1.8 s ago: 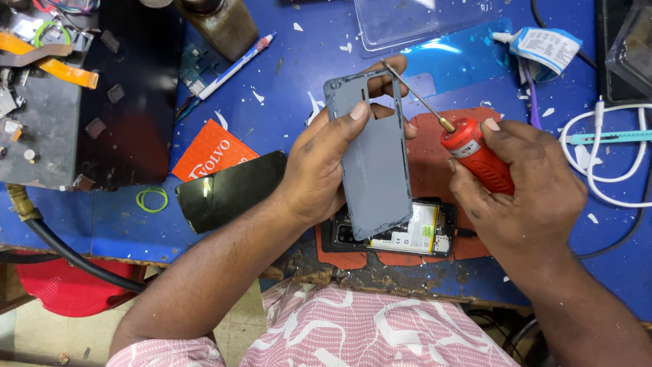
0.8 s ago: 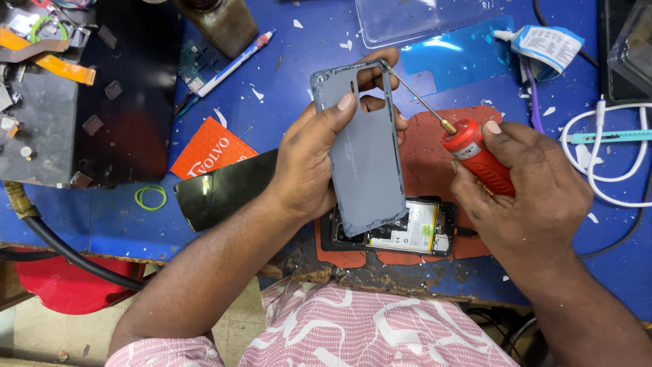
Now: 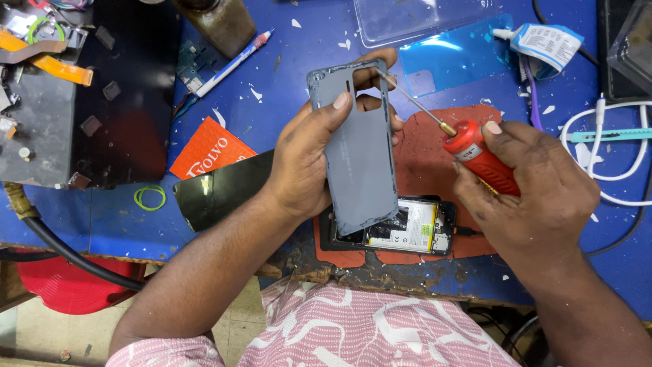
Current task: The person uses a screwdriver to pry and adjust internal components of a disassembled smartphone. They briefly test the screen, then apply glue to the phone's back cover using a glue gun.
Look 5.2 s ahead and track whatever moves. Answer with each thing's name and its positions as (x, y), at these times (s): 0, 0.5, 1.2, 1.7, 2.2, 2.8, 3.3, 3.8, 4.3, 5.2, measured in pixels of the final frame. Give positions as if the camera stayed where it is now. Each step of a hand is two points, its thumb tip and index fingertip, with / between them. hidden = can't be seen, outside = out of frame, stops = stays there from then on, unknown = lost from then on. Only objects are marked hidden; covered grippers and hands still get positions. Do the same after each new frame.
gray phone back cover: (356, 149) (336, 139) (330, 142) (330, 143) (326, 140) (320, 132) (319, 131) (314, 126) (305, 119) (290, 107)
red rotary glue remover tool: (482, 160) (496, 148) (496, 153) (495, 152) (488, 156) (478, 163) (478, 164) (474, 166) (467, 171) (462, 178)
left hand: (343, 91)/(385, 61) (318, 66)/(379, 62) (318, 65)/(380, 70) (317, 68)/(380, 70) (309, 60)/(374, 67) (286, 46)/(364, 54) (284, 41)/(364, 49) (271, 41)/(358, 40) (252, 34)/(344, 30) (221, 19)/(312, 25)
right hand: (461, 164)/(491, 127) (468, 154)/(503, 121) (467, 157)/(495, 128) (467, 158)/(495, 126) (469, 163)/(487, 130) (463, 165)/(477, 137) (462, 168)/(475, 140) (452, 175)/(470, 146) (442, 187)/(462, 154) (439, 196)/(454, 163)

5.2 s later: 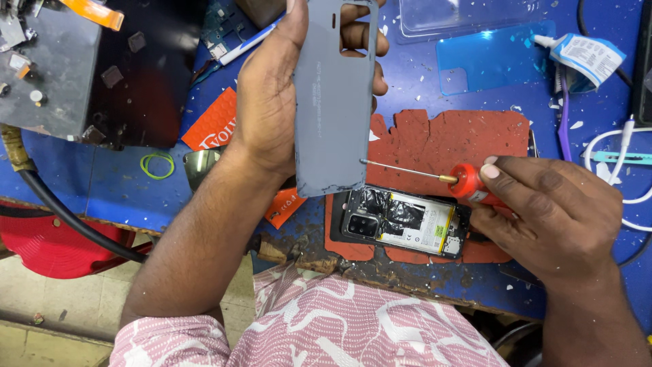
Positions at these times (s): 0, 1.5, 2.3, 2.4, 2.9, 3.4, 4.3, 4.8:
gray phone back cover: (333, 95) (280, 67) (273, 65) (272, 65) (270, 64) (270, 63) (269, 60) (267, 59)
red rotary glue remover tool: (490, 189) (483, 185) (477, 188) (475, 189) (468, 192) (470, 189) stops
left hand: outside/(368, 12) (184, 5)/(273, 28) (172, 14)/(263, 15) (173, 15)/(264, 15) (171, 18)/(261, 17) (170, 16)/(264, 16) (166, 9)/(252, 11) (166, 8)/(249, 5)
right hand: (462, 204)/(486, 173) (463, 190)/(493, 158) (456, 191)/(485, 158) (457, 190)/(482, 159) (444, 201)/(474, 162) (451, 195)/(478, 159) (450, 195)/(477, 159) (454, 186)/(482, 156)

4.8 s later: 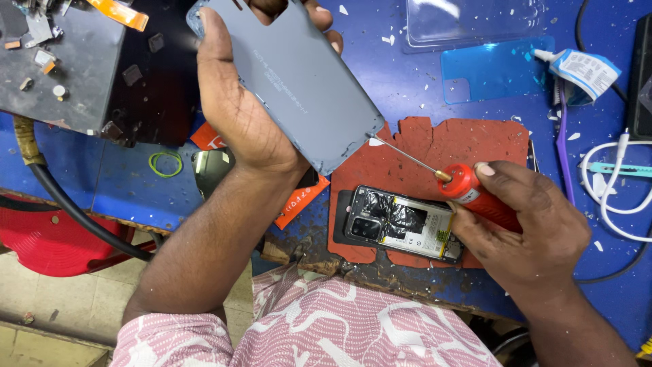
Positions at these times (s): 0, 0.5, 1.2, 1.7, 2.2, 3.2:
gray phone back cover: (289, 70) (289, 72) (287, 75) (285, 73) (285, 81) (315, 112)
red rotary glue remover tool: (478, 197) (466, 203) (457, 206) (443, 211) (437, 213) (424, 221)
left hand: (199, 21)/(277, 21) (198, 22)/(276, 25) (199, 27)/(281, 23) (192, 32)/(267, 9) (196, 57)/(274, 26) (216, 156)/outside
right hand: (459, 196)/(488, 168) (447, 206)/(473, 172) (438, 212)/(462, 176) (423, 220)/(445, 181) (416, 224)/(439, 187) (403, 238)/(422, 197)

